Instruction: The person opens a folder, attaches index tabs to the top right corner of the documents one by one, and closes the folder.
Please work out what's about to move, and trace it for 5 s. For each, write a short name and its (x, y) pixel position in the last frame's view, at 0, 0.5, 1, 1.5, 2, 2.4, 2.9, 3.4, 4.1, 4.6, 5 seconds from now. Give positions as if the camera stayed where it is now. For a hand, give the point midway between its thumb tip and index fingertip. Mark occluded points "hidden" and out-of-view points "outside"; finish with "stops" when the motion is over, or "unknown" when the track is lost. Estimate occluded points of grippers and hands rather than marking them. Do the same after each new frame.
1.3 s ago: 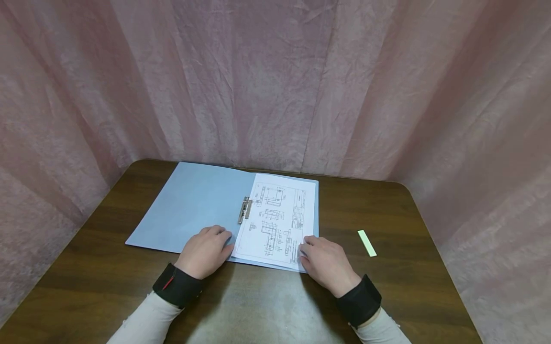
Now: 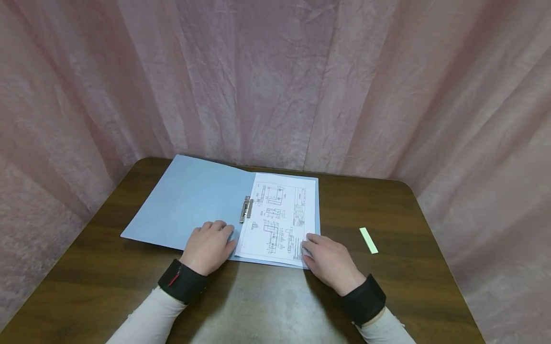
left hand: (232, 236) (241, 237) (256, 243) stops
right hand: (300, 252) (309, 258) (313, 257) (316, 256) (350, 244) (363, 237) stops

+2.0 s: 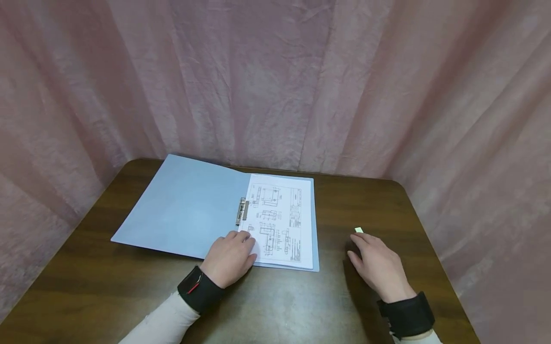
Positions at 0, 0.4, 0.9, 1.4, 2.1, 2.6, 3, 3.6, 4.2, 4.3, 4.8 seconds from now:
pad of green index tabs: (360, 231) (360, 231) (364, 240) (363, 237) (363, 237) (364, 239) (361, 238) (345, 231) (314, 224) (309, 224) (292, 227)
left hand: (252, 250) (252, 250) (252, 251) (252, 251) (252, 251) (252, 251) (253, 248) (271, 226) (277, 224) stops
right hand: (347, 245) (359, 238) (359, 240) (358, 241) (362, 241) (363, 241) (360, 240) (343, 232) (313, 226) (307, 226) (289, 229)

